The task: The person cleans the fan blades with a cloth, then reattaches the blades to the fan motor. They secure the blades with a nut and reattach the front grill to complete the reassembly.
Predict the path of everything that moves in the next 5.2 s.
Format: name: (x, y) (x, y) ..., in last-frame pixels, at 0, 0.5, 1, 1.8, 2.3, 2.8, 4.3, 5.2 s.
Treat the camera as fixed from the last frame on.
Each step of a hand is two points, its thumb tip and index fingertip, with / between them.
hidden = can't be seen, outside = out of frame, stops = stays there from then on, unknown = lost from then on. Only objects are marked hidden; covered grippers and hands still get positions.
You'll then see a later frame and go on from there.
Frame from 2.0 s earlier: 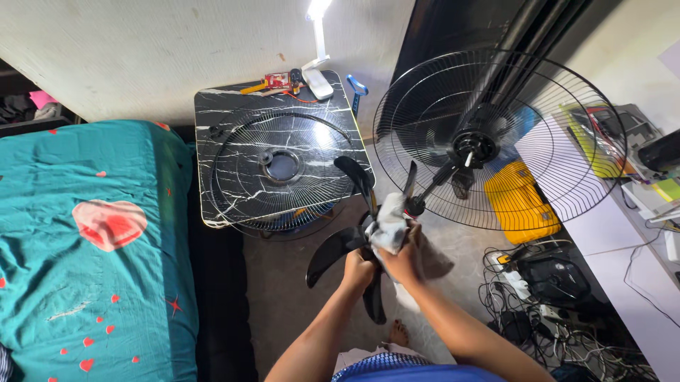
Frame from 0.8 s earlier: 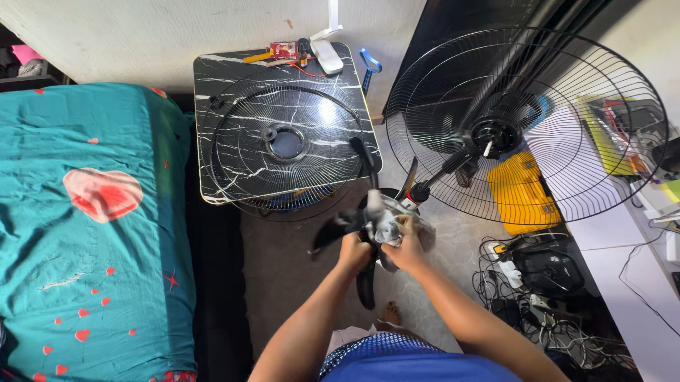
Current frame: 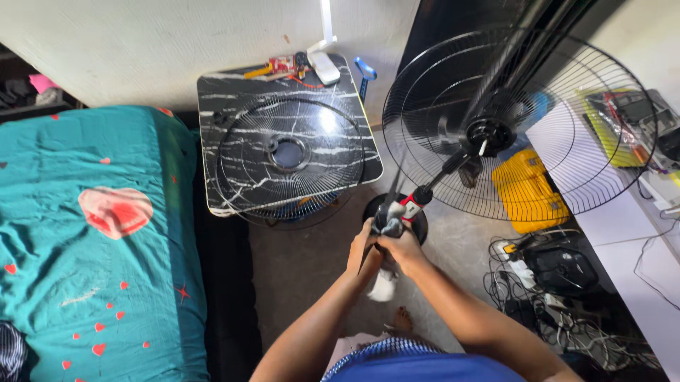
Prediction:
black five-blade fan propeller: (380, 218) (388, 220) (394, 223) (390, 213) (363, 215) (363, 212) (352, 223) (366, 237)
white-grey cleaning cloth: (390, 228) (394, 239) (398, 238) (395, 251) (433, 226) (390, 256) (430, 250) (399, 245)
left hand: (377, 244)/(377, 224) (385, 235)/(375, 208) (378, 235)/(379, 203) (389, 246)/(383, 239) (365, 246)/(360, 242) (363, 241)/(356, 231) (354, 254)/(345, 246) (355, 267)/(348, 250)
right hand: (378, 238)/(385, 226) (391, 223)/(389, 226) (398, 221)/(392, 222) (425, 219)/(412, 217) (455, 209)/(433, 212) (394, 250)/(400, 237) (435, 225)/(437, 214) (402, 231)/(393, 229)

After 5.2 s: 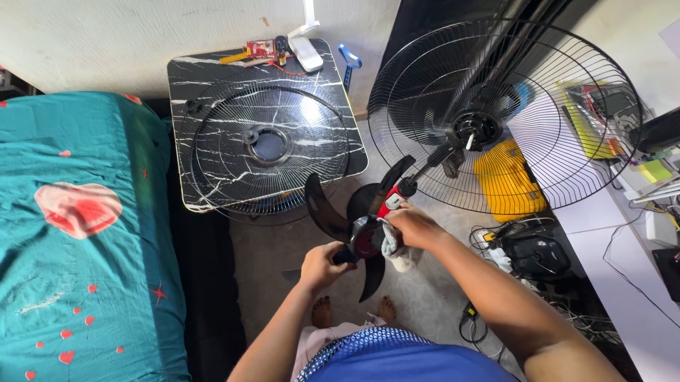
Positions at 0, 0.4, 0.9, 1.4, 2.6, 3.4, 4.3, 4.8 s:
black five-blade fan propeller: (364, 236) (355, 228) (334, 195) (325, 196) (365, 223) (378, 224) (374, 213) (379, 220)
white-grey cleaning cloth: (397, 243) (409, 230) (408, 226) (405, 229) (405, 253) (387, 252) (400, 249) (374, 257)
left hand: (354, 266)/(346, 249) (346, 256)/(339, 239) (340, 228)/(337, 222) (341, 210)/(348, 210) (375, 255)/(373, 250) (379, 256)/(377, 251) (383, 243)/(381, 242) (380, 248)/(378, 241)
right hand: (400, 229)/(392, 227) (422, 227)/(419, 210) (421, 231)/(419, 215) (420, 229)/(422, 215) (409, 262)/(406, 239) (394, 254)/(381, 238) (412, 250)/(402, 236) (376, 254)/(369, 231)

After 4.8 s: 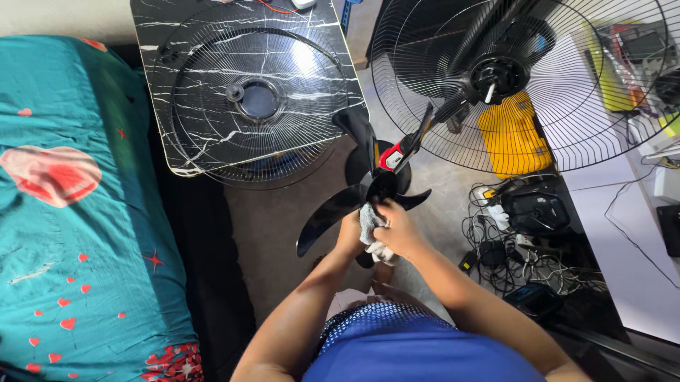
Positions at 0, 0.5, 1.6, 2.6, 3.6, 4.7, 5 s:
black five-blade fan propeller: (379, 191) (383, 191) (370, 188) (350, 182) (379, 199) (394, 215) (406, 214)
white-grey cleaning cloth: (374, 231) (384, 219) (386, 226) (437, 217) (408, 214) (425, 239) (434, 235)
left hand: (379, 221)/(378, 213) (378, 225)/(378, 213) (376, 217)/(367, 211) (353, 208)/(354, 205) (378, 226)/(377, 222) (390, 238)/(390, 233) (399, 237)/(399, 230)
right hand: (376, 229)/(369, 204) (386, 222)/(378, 210) (402, 227)/(393, 214) (453, 214)/(463, 200) (397, 193)/(398, 173) (407, 210)/(411, 201) (420, 207)/(421, 197)

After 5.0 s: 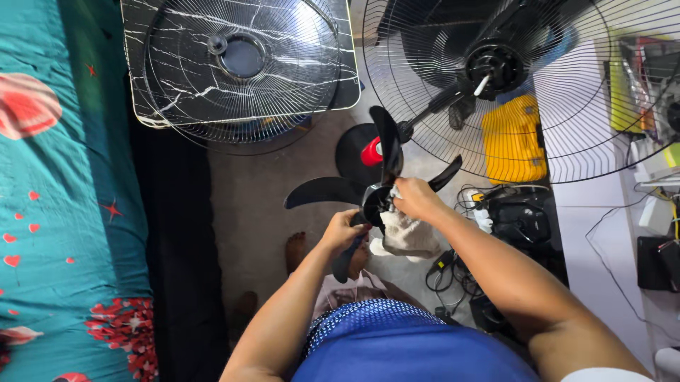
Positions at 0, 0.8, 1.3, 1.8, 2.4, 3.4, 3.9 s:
black five-blade fan propeller: (380, 204) (392, 207) (378, 196) (358, 198) (356, 182) (349, 190) (346, 194)
white-grey cleaning cloth: (406, 230) (420, 220) (409, 196) (389, 193) (376, 204) (404, 226) (383, 210)
left hand: (370, 227)/(371, 220) (390, 231)/(390, 228) (377, 220)/(377, 221) (355, 216)/(355, 210) (342, 207)/(337, 181) (344, 223)/(340, 219) (340, 231)/(336, 221)
right hand: (396, 199)/(399, 189) (404, 197)/(408, 190) (426, 180)/(422, 167) (391, 180)/(391, 175) (370, 221)/(371, 214) (431, 201)/(431, 198) (357, 229)/(350, 218)

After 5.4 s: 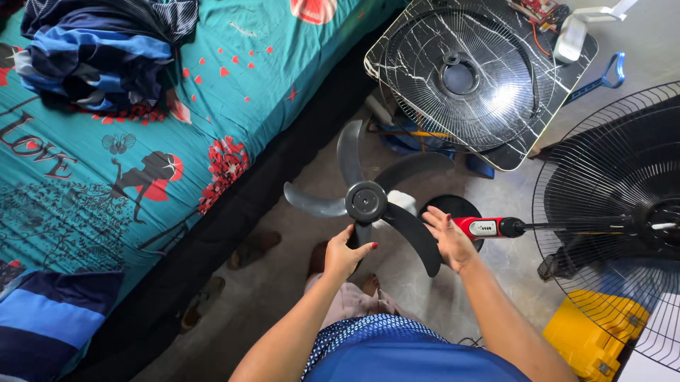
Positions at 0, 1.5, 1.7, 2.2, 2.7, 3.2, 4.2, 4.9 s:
black five-blade fan propeller: (365, 202) (541, 289) (558, 284) (578, 282) (586, 287) (612, 277) (599, 280) (586, 270)
white-grey cleaning cloth: (399, 205) (349, 202) stops
left hand: (376, 246)/(353, 224) (493, 278)/(502, 251) (523, 291)/(534, 258) (549, 301)/(556, 255) (566, 301)/(567, 262) (606, 303)/(581, 244) (609, 320)/(589, 255) (586, 305)/(574, 244)
right hand: (446, 215)/(427, 210) (546, 368)/(558, 357) (577, 366)/(588, 352) (602, 362)/(613, 348) (605, 372)/(619, 357) (633, 371)/(658, 357) outside outside

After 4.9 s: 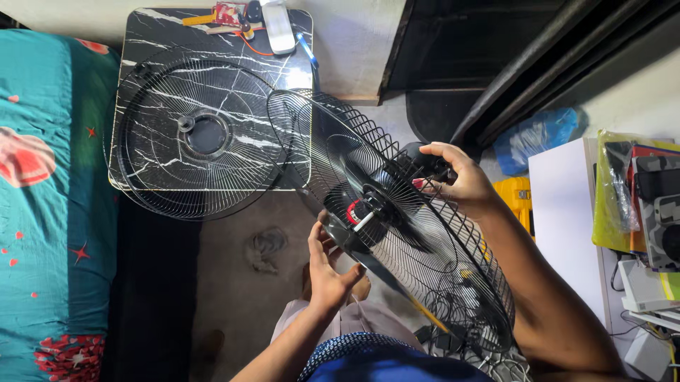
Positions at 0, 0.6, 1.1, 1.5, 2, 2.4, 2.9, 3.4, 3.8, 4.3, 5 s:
black five-blade fan propeller: (344, 236) (353, 224) (363, 195) (365, 198) (378, 211) (381, 211) (400, 207) (397, 206) (397, 212) (395, 211) (393, 205)
left hand: (362, 266)/(322, 221) (372, 261)/(327, 214) (388, 239)/(339, 192) (383, 242)/(340, 189) (373, 254)/(343, 195) (318, 248)/(308, 215) (288, 255)/(289, 239) (275, 253)/(278, 242) (274, 251)/(277, 241) (281, 252)/(285, 244) (282, 251)/(288, 243)
right hand: (418, 189)/(424, 153) (420, 185)/(423, 152) (420, 164)/(414, 144) (439, 165)/(441, 130) (374, 286)/(376, 272) (370, 253)/(381, 237) (340, 246)/(367, 231) (360, 237)/(372, 229) (359, 242)/(369, 234) (363, 234)/(394, 224) (321, 263)/(319, 257)

